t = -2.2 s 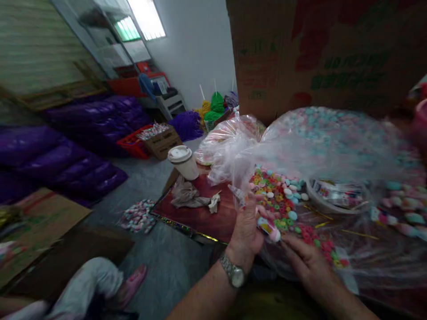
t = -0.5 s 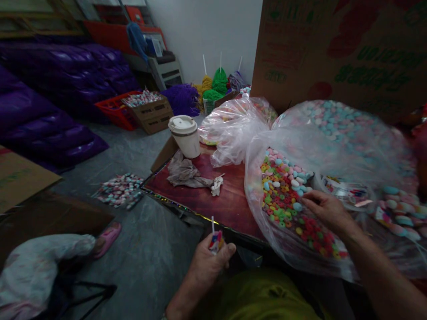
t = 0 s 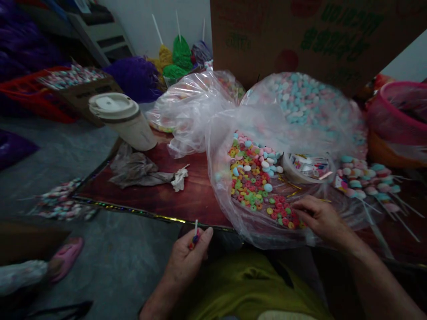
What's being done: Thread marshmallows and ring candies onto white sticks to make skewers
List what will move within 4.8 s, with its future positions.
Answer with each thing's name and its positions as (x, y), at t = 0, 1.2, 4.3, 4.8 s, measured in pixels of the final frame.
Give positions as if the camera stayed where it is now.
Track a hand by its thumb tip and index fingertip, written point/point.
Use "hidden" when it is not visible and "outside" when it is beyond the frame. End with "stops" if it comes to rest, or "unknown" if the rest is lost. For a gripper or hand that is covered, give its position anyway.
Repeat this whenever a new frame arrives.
wrapped marshmallow skewer: (195, 240) outside outside (102, 319)
gold twist tie: (292, 210) outside hidden hidden
left hand: (215, 229)/(207, 252) outside outside unknown
right hand: (295, 211)/(290, 212) outside unknown

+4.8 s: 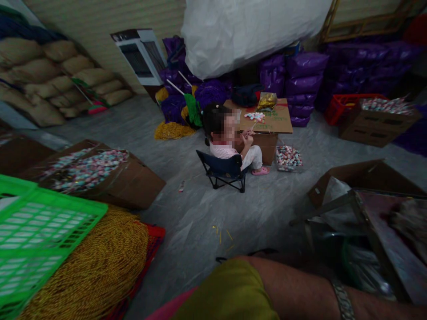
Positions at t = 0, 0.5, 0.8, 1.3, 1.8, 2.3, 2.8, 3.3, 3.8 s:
wrapped marshmallow skewer: (425, 318) outside hidden hidden hidden hidden hidden hidden hidden

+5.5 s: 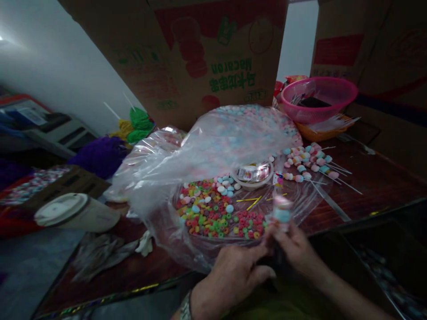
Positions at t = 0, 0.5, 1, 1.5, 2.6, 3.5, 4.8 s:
pastel marshmallow skewer: (296, 177) (296, 177) (296, 177) (296, 177) (293, 176) (273, 211) (275, 219)
clear printed candy sleeve: hidden hidden hidden (246, 231) (245, 216) (236, 219) (245, 226)
left hand: (257, 252)/(254, 256) (230, 216)/(232, 217) (250, 250)/(246, 235) (244, 242)/(242, 237) (228, 221)/(234, 226) (221, 220)/(218, 241) (228, 220)/(231, 245)

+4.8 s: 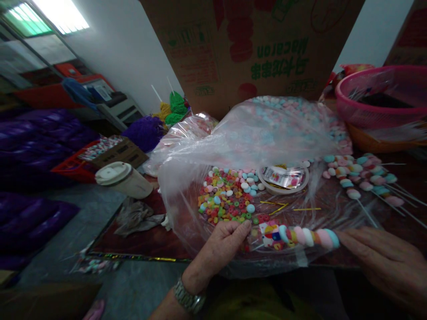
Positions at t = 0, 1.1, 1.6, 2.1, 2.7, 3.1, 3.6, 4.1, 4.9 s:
pastel marshmallow skewer: (307, 236) (273, 244) (249, 255) (232, 288) (252, 258) (222, 255) (219, 257) (225, 272) (218, 277)
clear printed candy sleeve: (270, 235) (277, 237) (261, 241) (240, 281) (237, 248) (236, 230) (234, 233) (238, 257) (236, 249)
gold twist tie: hidden hidden hidden hidden (271, 212) (263, 203) (251, 210) (244, 229) (239, 235)
left hand: (253, 224)/(251, 250) (284, 260)/(280, 236) (265, 250)/(266, 257) (265, 262)/(256, 274) (253, 262)/(258, 260) (239, 228)/(240, 235) (241, 227)/(240, 232) (245, 231)/(246, 244) (238, 232)/(238, 224)
right hand: (355, 248)/(332, 239) (288, 243)/(284, 250) (275, 238)/(268, 230) (263, 260)/(247, 250) (261, 259)/(269, 279) (275, 202)/(270, 207) (257, 225)/(258, 233) (249, 234)/(241, 212) (243, 241)/(242, 250)

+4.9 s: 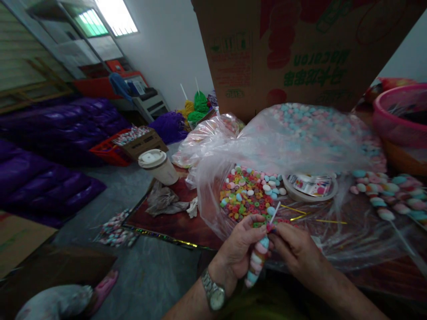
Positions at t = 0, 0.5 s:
pastel marshmallow skewer: (258, 259) (251, 252)
left hand: (267, 226)/(263, 220) (214, 200)/(253, 210)
right hand: (271, 235)/(268, 244) (270, 239)/(272, 253)

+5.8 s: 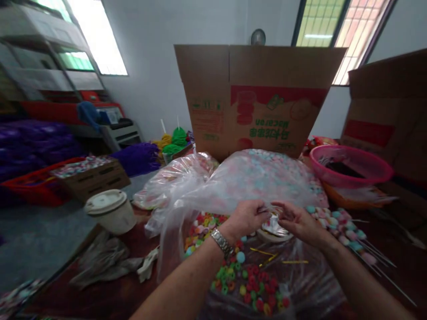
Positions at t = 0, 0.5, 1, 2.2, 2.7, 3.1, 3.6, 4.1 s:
pastel marshmallow skewer: hidden hidden (337, 226) (324, 240) (297, 263) (295, 261) (302, 267) (308, 282)
clear printed candy sleeve: (272, 218) (274, 225) (268, 258) (273, 259) (261, 269) (259, 268) (263, 272) (269, 290)
left hand: (266, 217)/(264, 212) (263, 243)/(258, 253) (269, 265)/(265, 263) (260, 269)/(261, 276) (243, 279)/(249, 279) (246, 274)/(249, 275) (250, 274)/(253, 288) (255, 283)/(251, 307)
right hand: (278, 222)/(269, 207) (292, 232)/(280, 216) (274, 256)/(273, 259) (355, 260)/(340, 249) (339, 271)/(314, 261) (340, 273)/(312, 263) (346, 280)/(321, 263) (360, 290)/(331, 270)

